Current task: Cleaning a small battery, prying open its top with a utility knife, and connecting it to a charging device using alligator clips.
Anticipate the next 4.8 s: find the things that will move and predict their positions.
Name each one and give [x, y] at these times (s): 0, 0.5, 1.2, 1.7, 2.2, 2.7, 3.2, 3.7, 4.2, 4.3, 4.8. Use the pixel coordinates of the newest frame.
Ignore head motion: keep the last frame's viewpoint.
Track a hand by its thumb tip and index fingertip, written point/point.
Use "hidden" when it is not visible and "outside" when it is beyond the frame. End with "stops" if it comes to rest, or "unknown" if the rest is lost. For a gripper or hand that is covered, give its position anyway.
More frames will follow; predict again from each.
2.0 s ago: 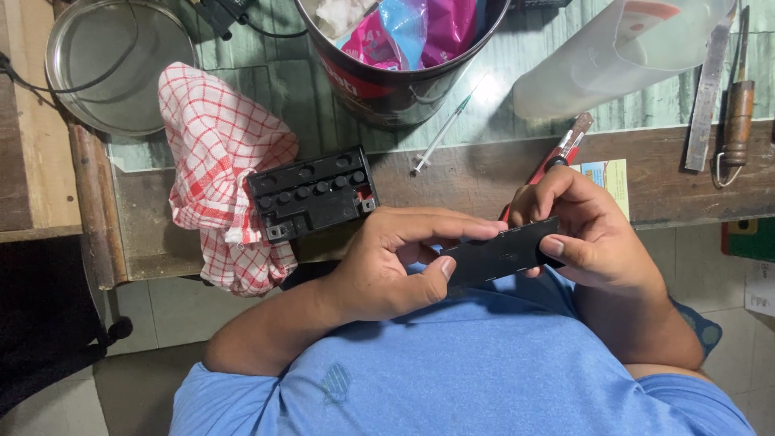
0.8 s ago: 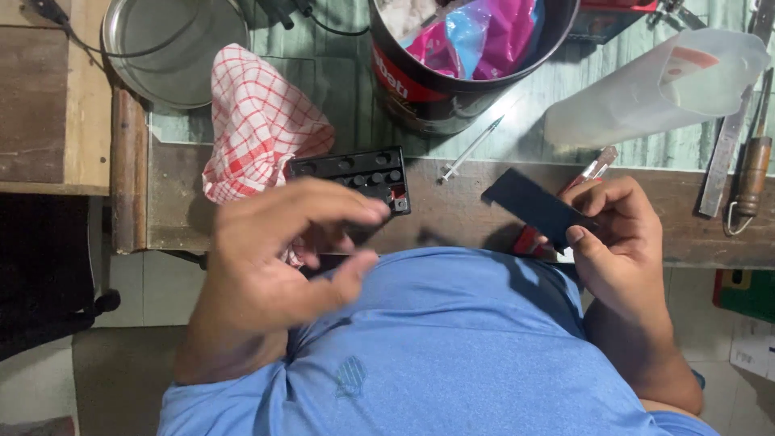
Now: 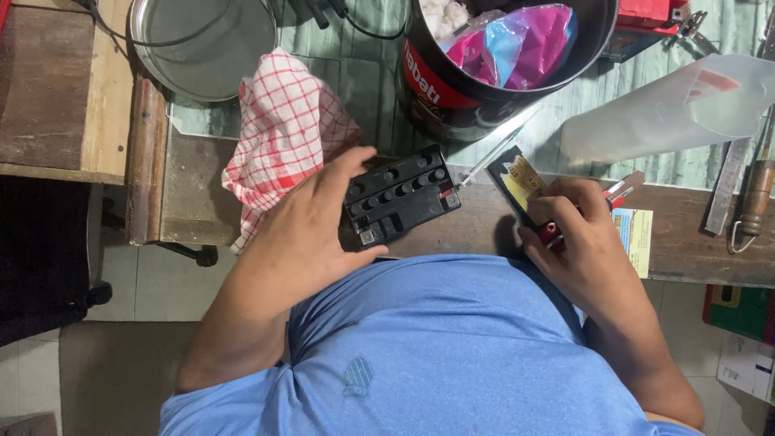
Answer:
small black battery: [400, 197] [415, 209] [422, 214] [449, 225] [446, 228] [448, 248] [465, 259] [466, 264] [465, 274] [464, 272] [467, 262]
red utility knife: [590, 212] [604, 214] [624, 273] [615, 284] [642, 235] [602, 237] [598, 265] [598, 268] [587, 267] [575, 262] [572, 258]
left hand: [386, 257]/[371, 151] [398, 253]/[382, 172] [411, 259]/[410, 157] [423, 266]/[441, 186] [425, 270]/[440, 190] [434, 300]/[433, 212] [452, 322]/[474, 204] [447, 340]/[485, 206] [440, 351]/[500, 207] [449, 355]/[491, 202] [451, 332]/[495, 192]
right hand: [525, 232]/[533, 210] [597, 246]/[567, 213] [596, 277]/[610, 249] [596, 310]/[653, 316] [678, 220]/[683, 225] [629, 236]/[621, 218] [617, 280]/[617, 260] [619, 284]/[617, 264] [606, 285]/[604, 259] [584, 280]/[585, 253] [575, 280]/[576, 247]

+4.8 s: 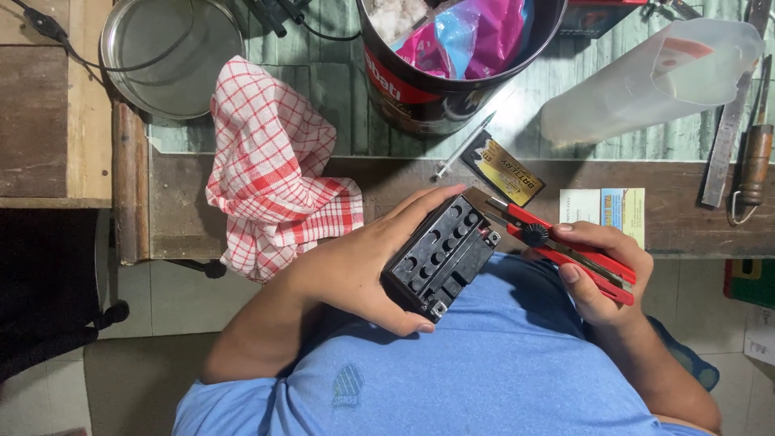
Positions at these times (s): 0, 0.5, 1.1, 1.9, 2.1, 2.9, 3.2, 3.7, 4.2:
red utility knife: [555, 245] [578, 239] [557, 260] [555, 263] [545, 257] [552, 259] [557, 260] stops
left hand: [429, 330]/[464, 184] [439, 317]/[459, 179] [439, 318]/[455, 190] stops
right hand: [563, 266]/[562, 232] [591, 260]/[595, 226] [568, 274]/[560, 248] [571, 278]/[562, 253] [559, 276]/[548, 248] [571, 273]/[557, 246] [576, 272]/[563, 247] stops

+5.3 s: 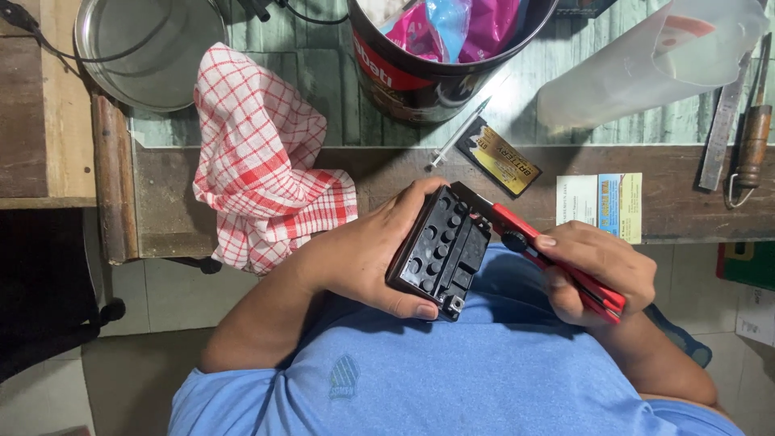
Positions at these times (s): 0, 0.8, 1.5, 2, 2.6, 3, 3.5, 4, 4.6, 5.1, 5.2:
small black battery: [440, 252] [435, 249] [433, 227] [435, 221] [444, 222] [449, 219] [437, 223] [437, 223] [434, 222] [448, 217] [446, 221]
red utility knife: [542, 251] [602, 222] [553, 202] [552, 196] [551, 194] [551, 194] [552, 194] [552, 194] [599, 228] [590, 204] [580, 193]
left hand: [433, 319]/[453, 184] [423, 316]/[452, 183] [413, 298]/[444, 152] [416, 285]/[446, 140] [470, 304]/[447, 172] [487, 294]/[453, 163] [446, 156]/[434, 156] [444, 159]/[450, 150] [445, 297]/[401, 200] [422, 255]/[423, 177] [419, 253]/[423, 184]
right hand: [558, 275]/[544, 244] [613, 239]/[616, 225] [559, 215]/[544, 207] [544, 241]/[541, 198] [539, 240]/[538, 197] [540, 238]/[540, 195] [541, 239]/[540, 196] [545, 226]/[542, 197] [608, 253]/[622, 234] [614, 229]/[614, 181] [606, 211]/[597, 167]

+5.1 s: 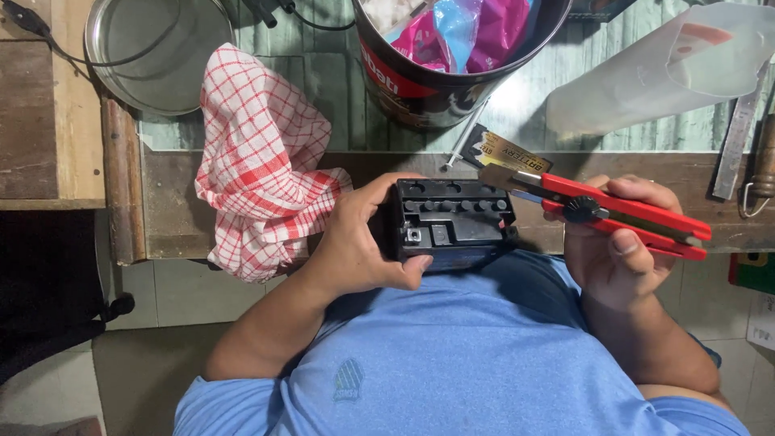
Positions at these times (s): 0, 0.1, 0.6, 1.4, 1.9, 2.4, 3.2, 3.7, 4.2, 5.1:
small black battery: [453, 223] [452, 227] [458, 234] [459, 231] [458, 232] [460, 234] stops
red utility knife: [599, 211] [589, 199] [561, 196] [564, 198] [556, 202] [550, 205] [568, 208] [549, 206] [555, 209] [539, 203]
left hand: [426, 261]/[428, 182] [423, 259]/[429, 189] [452, 270]/[424, 197] [452, 262]/[423, 193] [452, 263]/[423, 192] [452, 265]/[425, 194] stops
right hand: [624, 237]/[625, 187] [616, 218]/[608, 173] [578, 202]/[572, 183] [579, 197]/[572, 185] [568, 207]/[562, 192] [562, 207]/[553, 194] [578, 209]/[570, 197] [560, 213]/[549, 197] [565, 214]/[556, 198] [550, 207]/[543, 193]

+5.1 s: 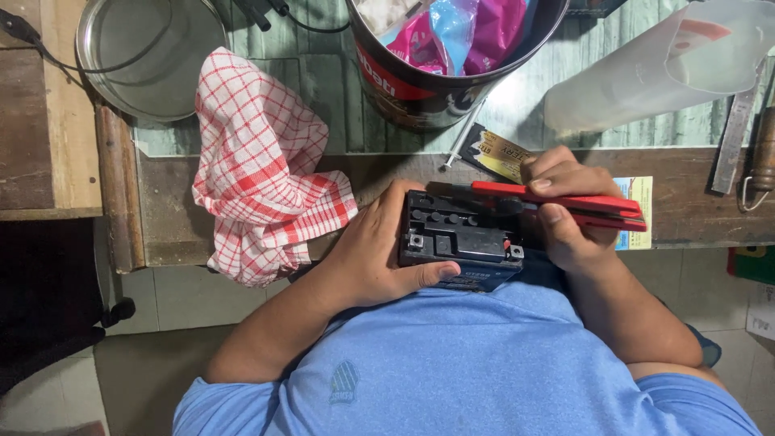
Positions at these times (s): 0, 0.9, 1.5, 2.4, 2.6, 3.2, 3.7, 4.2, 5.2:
red utility knife: [539, 202] [561, 205] [579, 204] [581, 207] [565, 210] [560, 208] [619, 204] [627, 242] [663, 203]
left hand: [453, 272]/[426, 196] [452, 274]/[425, 199] [453, 275]/[426, 200] [452, 278]/[427, 201] [452, 276]/[427, 199] [453, 276]/[428, 201] [451, 280]/[429, 201] [449, 290]/[439, 202] [444, 212]/[440, 207]
right hand: [550, 206]/[542, 192] [576, 205]/[569, 189] [579, 203]/[569, 189] [583, 208]/[577, 191] [565, 213]/[559, 196] [566, 207]/[561, 193] [626, 221]/[631, 194] [619, 256]/[595, 237] [635, 268]/[640, 199]

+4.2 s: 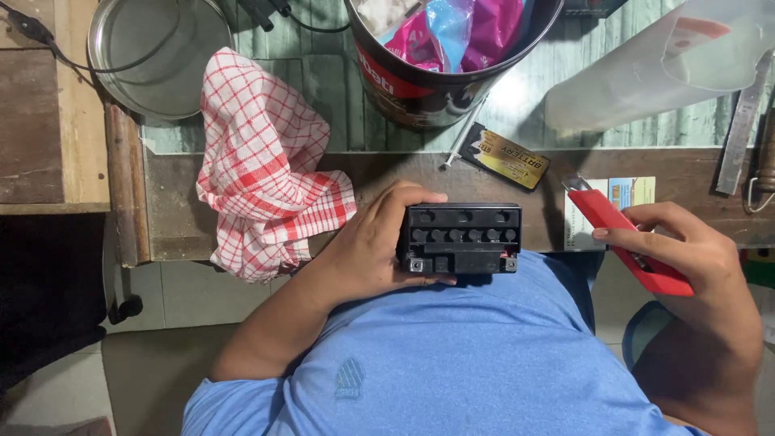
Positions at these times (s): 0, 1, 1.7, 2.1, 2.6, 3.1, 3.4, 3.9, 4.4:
small black battery: [461, 240] [460, 239] [460, 239] [458, 234] [464, 242] [507, 298] [476, 246] [461, 233] [468, 219]
red utility knife: [621, 236] [661, 199] stops
left hand: [448, 287]/[438, 199] [441, 208]/[438, 203] [378, 172]/[389, 136] [423, 280]/[426, 187] [421, 275]/[431, 201] [450, 330]/[459, 233] [426, 286]/[443, 200] [432, 212]/[438, 198] [412, 165]/[440, 187]
right hand: [622, 256]/[597, 236] [639, 268]/[644, 199] [645, 248]/[649, 192] [659, 227]/[687, 201] [490, 272]/[503, 203] [566, 333]/[558, 240] [508, 295]/[526, 205] [488, 279]/[511, 195] [509, 258]/[517, 188]

